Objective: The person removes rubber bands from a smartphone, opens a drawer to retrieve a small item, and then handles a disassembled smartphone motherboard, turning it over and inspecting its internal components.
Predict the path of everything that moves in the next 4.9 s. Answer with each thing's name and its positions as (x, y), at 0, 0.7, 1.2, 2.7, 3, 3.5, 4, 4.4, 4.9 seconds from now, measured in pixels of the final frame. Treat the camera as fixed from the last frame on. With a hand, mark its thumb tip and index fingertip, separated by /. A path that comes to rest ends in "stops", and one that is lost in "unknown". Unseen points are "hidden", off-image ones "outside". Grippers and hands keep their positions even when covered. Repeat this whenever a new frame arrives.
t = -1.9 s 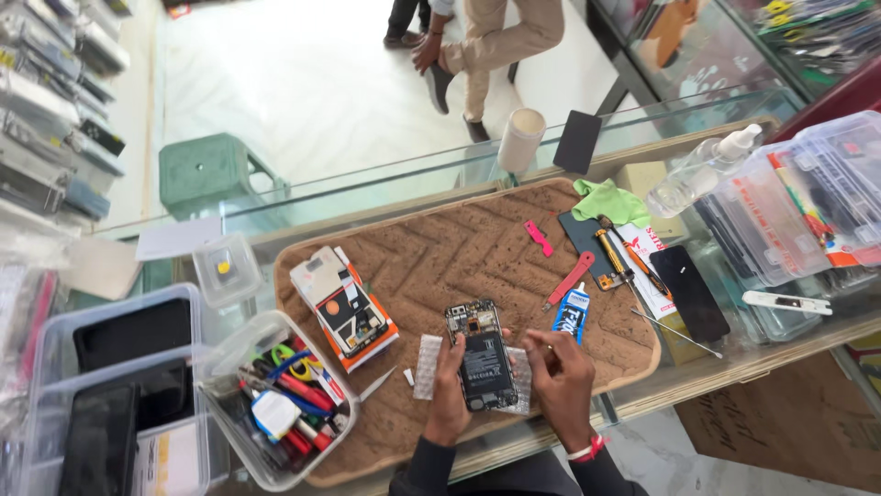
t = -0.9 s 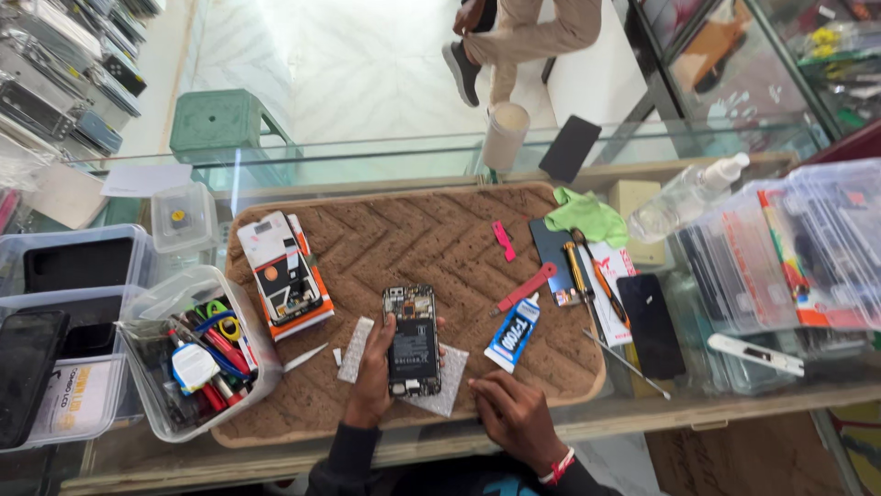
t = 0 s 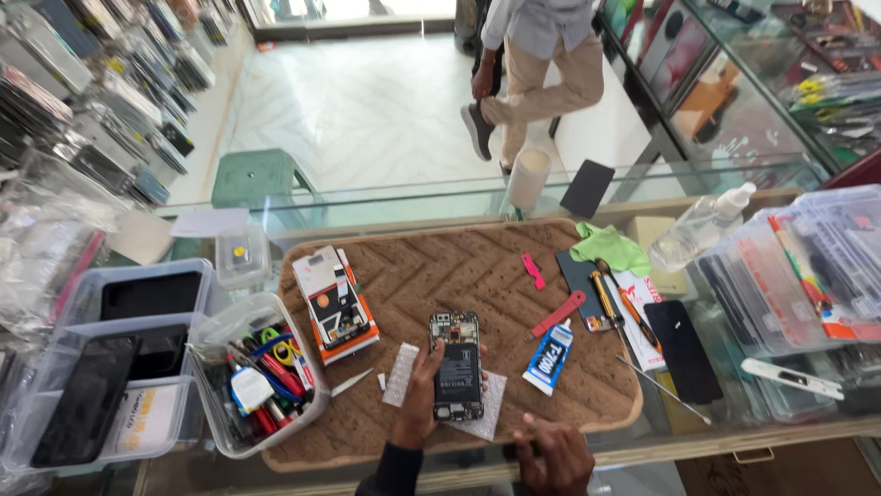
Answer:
right hand: (518, 428)/(527, 417) (517, 478)/(525, 438) outside/(576, 448) outside/(564, 449) outside/(565, 447) outside/(568, 445) outside/(566, 445) outside/(562, 447) (592, 469)/(591, 412)

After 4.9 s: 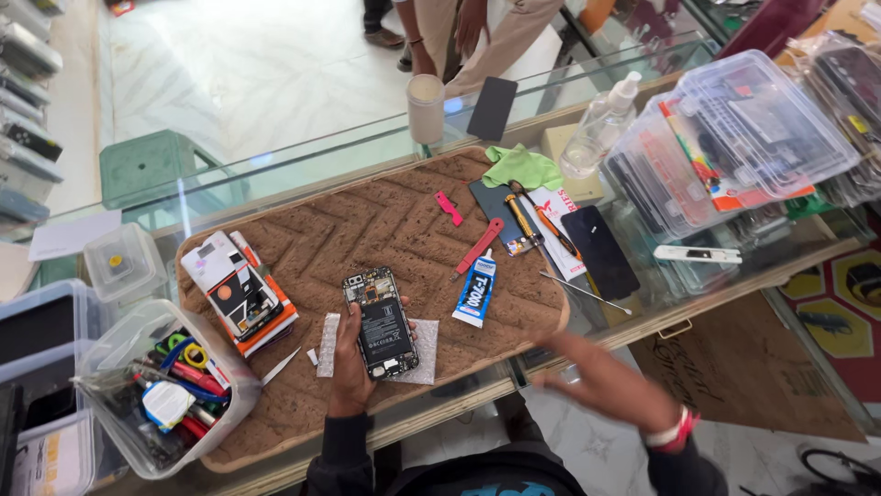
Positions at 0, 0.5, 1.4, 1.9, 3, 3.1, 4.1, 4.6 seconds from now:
right hand: (536, 382)/(529, 331) (544, 204)/(557, 184) (489, 334)/(494, 321) (467, 386)/(473, 338) (462, 353)/(464, 330) (456, 367)/(455, 335) (457, 393)/(456, 363) (476, 361)/(480, 362)

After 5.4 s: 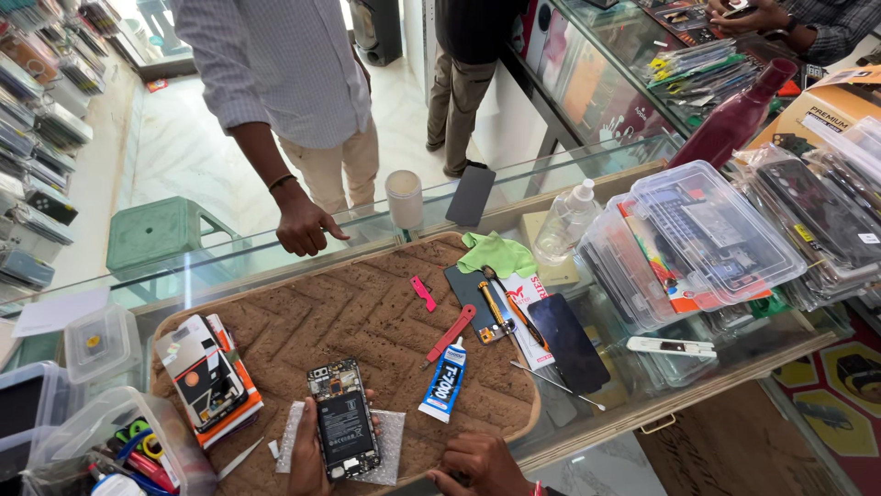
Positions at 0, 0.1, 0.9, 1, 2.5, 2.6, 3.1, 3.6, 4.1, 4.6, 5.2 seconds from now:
opened smartphone with exposed battery and motherboard: (343, 419) (346, 417) (358, 409) (360, 408) (372, 356) (376, 358) (375, 359) (354, 302) (356, 285) (366, 276) (345, 268)
left hand: (305, 399)/(355, 387) (310, 396)/(368, 390) (320, 389)/(372, 377) (319, 388)/(374, 375) (340, 347)/(378, 335) (344, 350)/(382, 341) (346, 349)/(367, 336) (318, 294)/(343, 269) (314, 263)/(351, 240) (330, 255)/(358, 242) (294, 277)/(331, 245)
right hand: (434, 474)/(456, 473) (436, 463)/(452, 464) (473, 428)/(483, 445) (466, 427)/(482, 447) (363, 343)/(362, 334) (363, 343)/(363, 333) (365, 344)/(370, 334) (345, 289)/(348, 277) (353, 272)/(357, 258) (358, 263)/(361, 247) (332, 266)/(335, 243)

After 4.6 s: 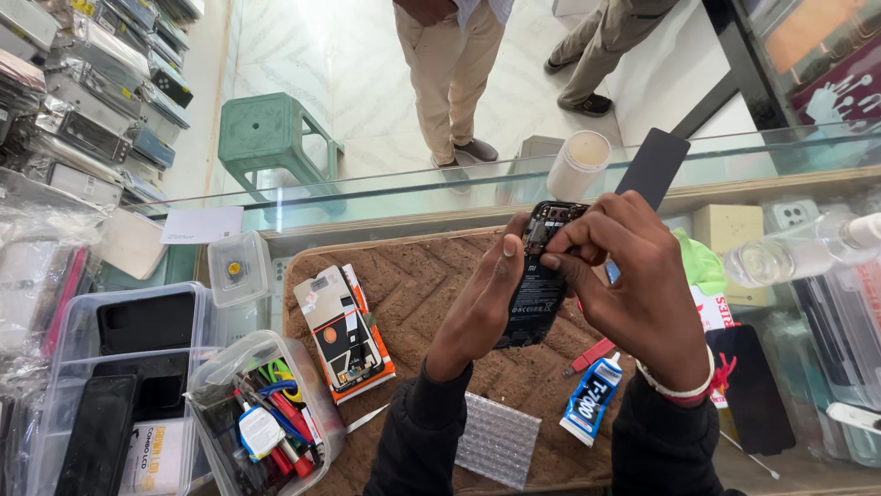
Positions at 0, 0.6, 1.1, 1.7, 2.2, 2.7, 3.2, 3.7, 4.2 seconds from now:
opened smartphone with exposed battery and motherboard: (542, 276) (526, 267) (523, 266) (528, 269) (501, 266) (512, 257) (519, 259) (540, 274) (520, 269)
left hand: (505, 242)/(518, 216) (459, 261)/(490, 217) (469, 300)/(528, 240) (467, 295)/(532, 241) (422, 249)/(515, 205) (445, 290)/(518, 228) (474, 331)/(510, 236) (502, 368)/(532, 251) (457, 320)/(516, 241)
right hand: (544, 264)/(558, 249) (521, 268)/(540, 248) (517, 296)/(533, 265) (536, 289)/(555, 279) (557, 264)/(591, 269) (507, 288)/(525, 267) (519, 299)/(530, 280) (535, 312)/(546, 308) (527, 309)/(547, 303)

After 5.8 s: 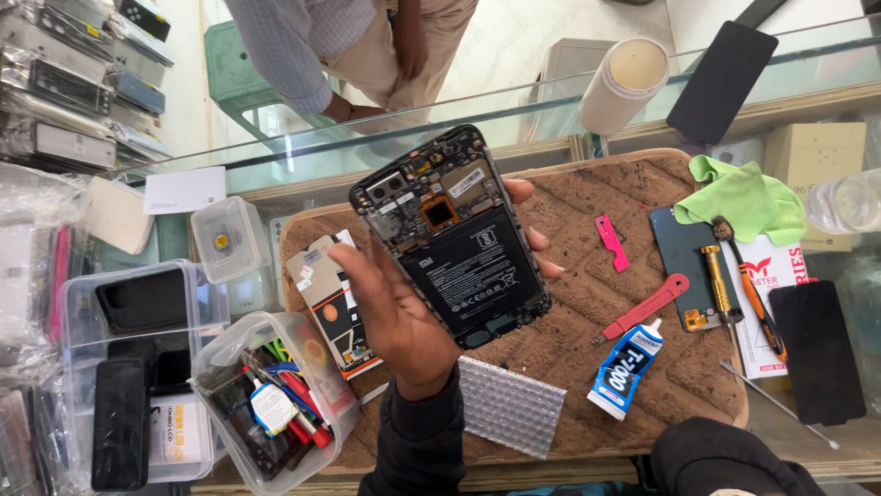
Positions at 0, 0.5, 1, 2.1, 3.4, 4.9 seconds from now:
opened smartphone with exposed battery and motherboard: (452, 237) (455, 241) (463, 243) (455, 254) (428, 284) (383, 289)
left hand: (326, 253)/(457, 170) (321, 262)/(457, 173) (330, 263)/(472, 186) (353, 244)/(486, 177) (332, 387)/(418, 203) (276, 367)/(370, 208)

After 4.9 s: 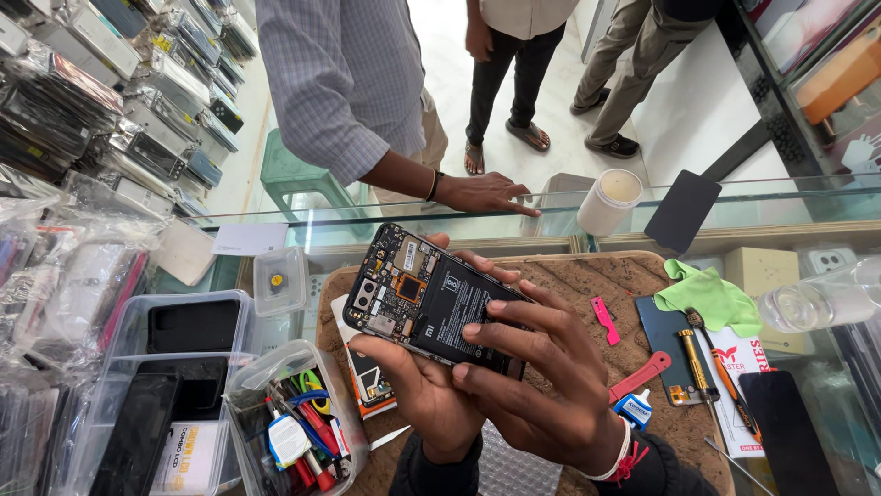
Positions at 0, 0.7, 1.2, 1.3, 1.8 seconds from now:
opened smartphone with exposed battery and motherboard: (438, 303) (446, 288) (436, 298) (434, 298) (459, 293)
left hand: (351, 348)/(433, 247) (356, 324)/(452, 232) (347, 346)/(439, 240) (345, 346)/(435, 240) (370, 304)/(461, 229)
right hand: (462, 384)/(461, 372) (471, 374)/(475, 363) (459, 385)/(470, 372) (457, 385)/(469, 371) (530, 309)/(524, 279)

